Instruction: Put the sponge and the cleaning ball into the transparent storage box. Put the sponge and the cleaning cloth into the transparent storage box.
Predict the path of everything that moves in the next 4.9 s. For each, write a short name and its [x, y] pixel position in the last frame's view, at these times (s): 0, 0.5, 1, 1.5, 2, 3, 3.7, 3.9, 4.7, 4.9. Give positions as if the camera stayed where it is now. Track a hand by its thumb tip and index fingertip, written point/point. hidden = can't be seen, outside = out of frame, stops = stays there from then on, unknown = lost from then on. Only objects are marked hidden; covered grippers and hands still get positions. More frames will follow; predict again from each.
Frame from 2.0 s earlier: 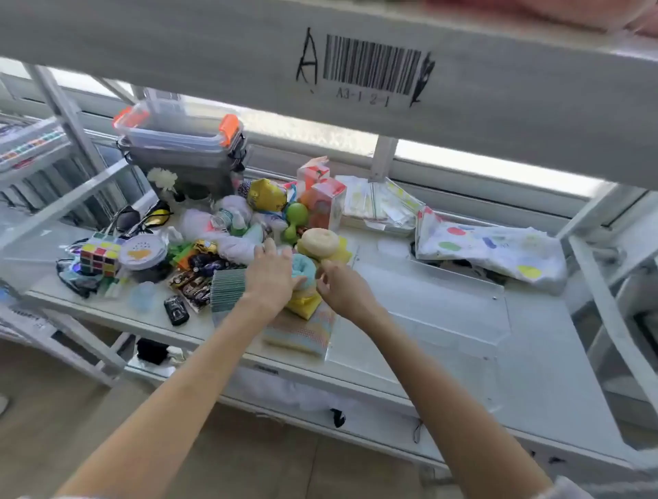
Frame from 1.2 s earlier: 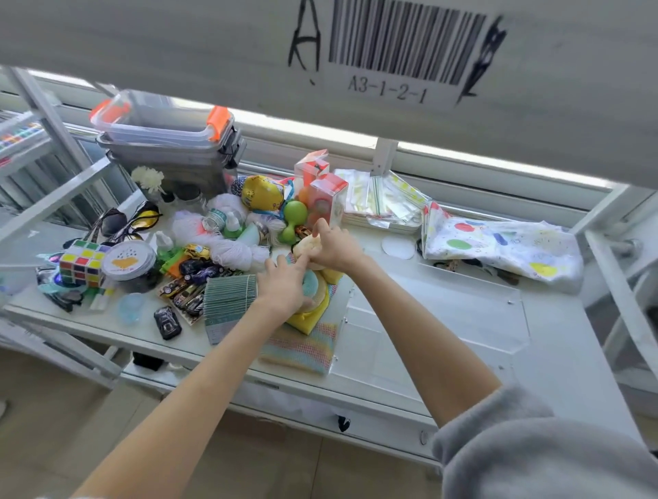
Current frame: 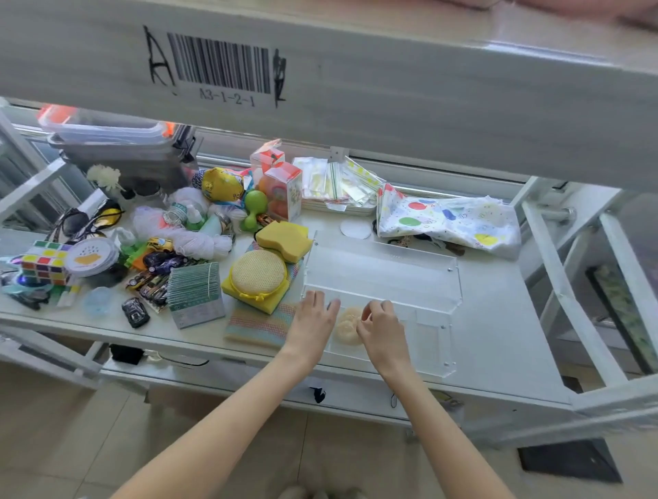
round yellow-rimmed sponge: [258, 274] [258, 274] [236, 262] [290, 288] [356, 321] [408, 323] [408, 326] [399, 327] [397, 320] [397, 320]
wavy yellow sponge: [284, 240] [284, 240] [266, 233] [257, 225] [377, 278] [435, 335] [434, 332] [427, 335] [441, 327] [441, 327]
rectangular yellow sponge: [302, 250] [302, 250] [302, 250] [302, 250] [302, 250] [302, 250] [302, 250] [302, 250] [288, 231] [289, 231]
left hand: [308, 331]/[327, 299] [305, 289]/[311, 282] [281, 289]/[263, 252] [286, 283]/[260, 249] [370, 351]/[364, 292] [406, 349]/[417, 306] [405, 347]/[423, 313] [391, 323]/[398, 301] [244, 295]/[275, 270] [241, 293]/[276, 264]
right hand: [360, 318]/[364, 318] [320, 275]/[324, 273] [280, 251]/[285, 232] [268, 241]/[276, 224] [383, 298]/[388, 268] [441, 348]/[432, 330] [440, 335]/[429, 326] [414, 302]/[408, 297] [257, 241]/[270, 234] [271, 242]/[269, 229]

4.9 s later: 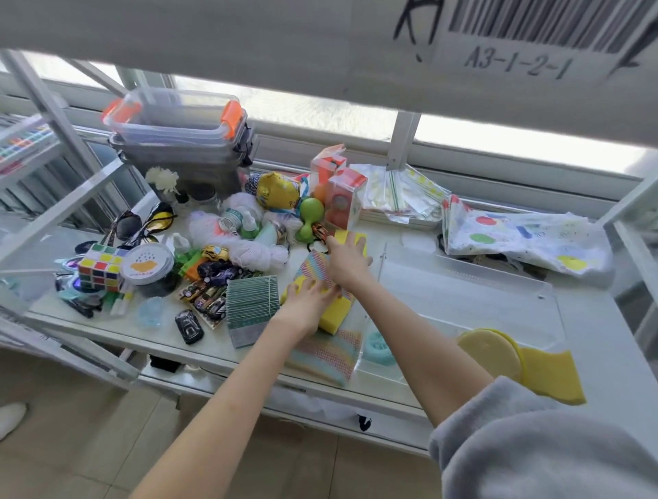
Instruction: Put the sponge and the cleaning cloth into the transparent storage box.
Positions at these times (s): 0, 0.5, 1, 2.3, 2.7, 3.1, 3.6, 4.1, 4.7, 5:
rectangular yellow sponge: [319, 305] [367, 281] [433, 272] [438, 278] [438, 278] [438, 278] [438, 278] [438, 278] [438, 278] [444, 272]
rectangular yellow sponge: [352, 245] [416, 237] [445, 291] [435, 291] [435, 291] [435, 291] [435, 291] [435, 291] [435, 291] hidden
rainbow striped cleaning pad: [327, 356] [327, 356] [327, 356] [332, 362] [336, 349] [414, 295] [550, 301] [633, 304] outside [641, 312]
rainbow striped cleaning pad: [318, 268] [318, 268] [318, 268] [318, 273] [306, 263] [400, 240] [503, 296] [513, 299] hidden hidden
left hand: [302, 312]/[339, 282] [363, 306]/[368, 253] [422, 293]/[423, 259] [315, 384]/[336, 329] [327, 377]/[336, 323] [387, 322]/[386, 261] [471, 320]/[465, 256] [514, 319]/[507, 273] [557, 320]/[539, 290] [493, 294]/[476, 271]
right hand: [332, 257]/[330, 241] [428, 259]/[432, 235] [451, 300]/[441, 286] [328, 293]/[327, 263] [308, 287]/[316, 253] [406, 263]/[416, 231] [523, 324]/[526, 294] [526, 307]/[507, 293] [586, 295]/[565, 290] [534, 305]/[523, 279]

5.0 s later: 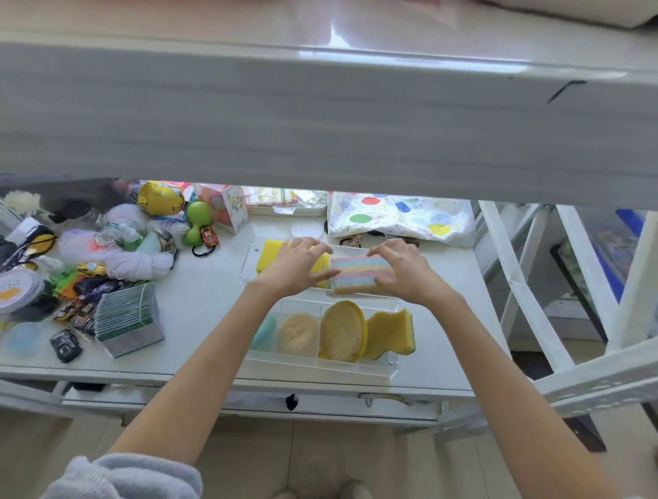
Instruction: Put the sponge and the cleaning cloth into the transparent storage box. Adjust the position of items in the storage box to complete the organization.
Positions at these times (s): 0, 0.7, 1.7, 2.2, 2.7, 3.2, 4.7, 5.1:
rainbow striped cleaning pad: [361, 274] [345, 272] [350, 272] stops
left hand: [337, 270]/[330, 251] [331, 269]/[342, 259] [268, 256]/[285, 239] [276, 251]/[261, 245] [270, 255]/[259, 247] [261, 257]/[267, 234] [359, 333]/[372, 306] [351, 349]/[368, 322]
right hand: [372, 275]/[368, 253] [362, 277]/[358, 263] [306, 255]/[319, 261] [313, 253]/[333, 237] [312, 260]/[333, 236] [348, 261]/[350, 260] [390, 338]/[399, 313] [388, 347]/[396, 320]

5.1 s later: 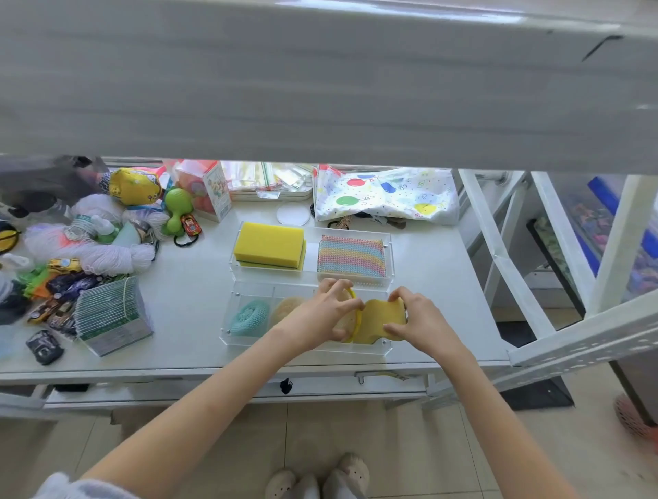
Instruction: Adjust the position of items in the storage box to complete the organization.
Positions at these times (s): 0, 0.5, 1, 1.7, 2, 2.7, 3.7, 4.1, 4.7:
round yellow-rimmed sponge: [347, 315] [332, 318] stops
left hand: [346, 331]/[362, 303] [275, 310]/[277, 294] [255, 326]/[253, 305] [245, 242]/[238, 228] [250, 246]/[243, 228] [256, 248]/[250, 231] [273, 270]/[273, 262] [277, 286]/[277, 280] [303, 284]/[299, 283]
right hand: [383, 326]/[389, 299] [331, 297]/[329, 279] [297, 324]/[281, 305] [298, 268]/[298, 250] [298, 268]/[298, 240] [295, 271]/[299, 242] [361, 271]/[361, 253] [346, 271]/[344, 257] [340, 298]/[335, 297]

